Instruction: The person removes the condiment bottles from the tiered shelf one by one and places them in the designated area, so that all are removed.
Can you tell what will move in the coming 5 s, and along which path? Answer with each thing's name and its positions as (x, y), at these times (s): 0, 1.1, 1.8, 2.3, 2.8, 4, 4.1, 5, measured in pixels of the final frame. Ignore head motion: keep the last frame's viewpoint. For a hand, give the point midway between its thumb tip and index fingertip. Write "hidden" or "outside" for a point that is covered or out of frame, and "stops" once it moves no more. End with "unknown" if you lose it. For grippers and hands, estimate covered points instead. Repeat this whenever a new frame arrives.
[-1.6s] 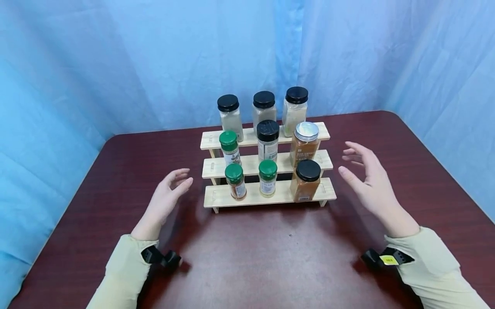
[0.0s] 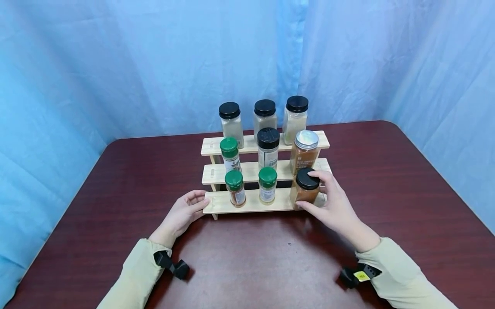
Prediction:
black-lidded jar of brown spice: (305, 189) (305, 190) (341, 188) (355, 182) (357, 172) (343, 150) (343, 150) (341, 147)
right hand: (307, 187) (306, 190) (342, 184) (361, 180) (361, 167) (346, 145) (346, 144) (344, 141)

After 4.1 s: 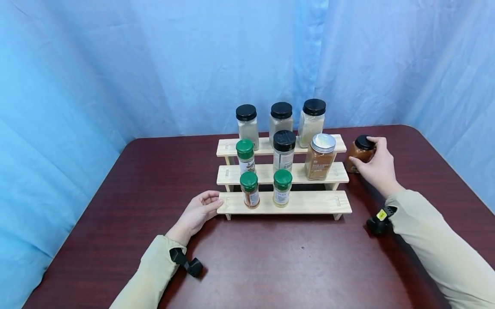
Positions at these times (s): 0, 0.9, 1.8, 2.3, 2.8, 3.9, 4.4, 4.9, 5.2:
right hand: (363, 148) (361, 145) (373, 140) (369, 152) (332, 174) (293, 185) (286, 189) stops

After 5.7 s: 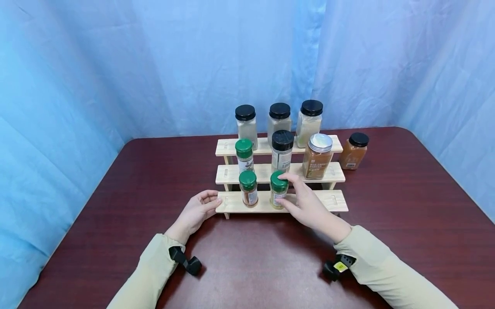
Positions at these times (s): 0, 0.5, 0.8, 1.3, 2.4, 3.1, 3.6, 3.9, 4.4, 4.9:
green-capped bottle of pale yellow spice: (278, 189) (289, 189) (306, 192) (331, 189) (351, 182) (364, 174) (386, 159) (386, 154) (386, 154) (380, 152)
right hand: (281, 188) (293, 186) (309, 192) (336, 187) (357, 177) (371, 170) (391, 152) (392, 146) (392, 147) (387, 146)

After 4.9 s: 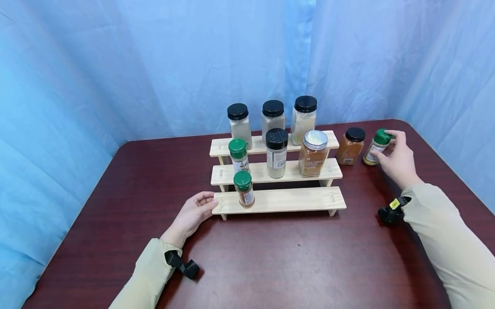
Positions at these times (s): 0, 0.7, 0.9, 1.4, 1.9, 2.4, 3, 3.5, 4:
right hand: (384, 141) (381, 142) (381, 141) (393, 138) (377, 149) (313, 175) (272, 187) (260, 183) (250, 187)

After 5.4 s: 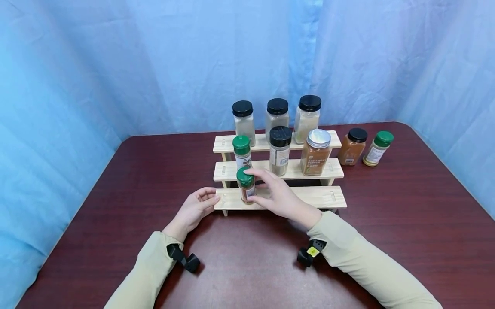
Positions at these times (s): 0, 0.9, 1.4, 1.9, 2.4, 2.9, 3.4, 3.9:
green-capped bottle of red spice: (247, 185) (249, 188) (257, 191) (272, 193) (290, 192) (315, 189) (341, 184) (361, 176)
right hand: (250, 185) (252, 185) (261, 188) (276, 190) (294, 190) (319, 187) (346, 181) (367, 172)

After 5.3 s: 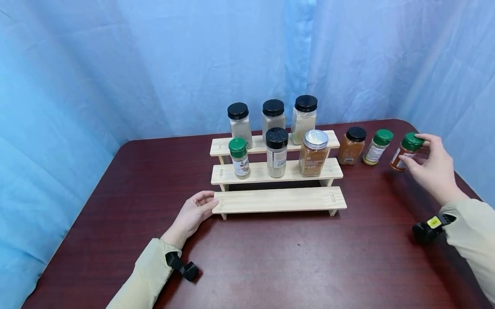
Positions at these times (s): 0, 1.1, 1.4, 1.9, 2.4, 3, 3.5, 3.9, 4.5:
right hand: (410, 145) (409, 144) (410, 143) (411, 141) (409, 141) (417, 132) (392, 135) (367, 140) (330, 149)

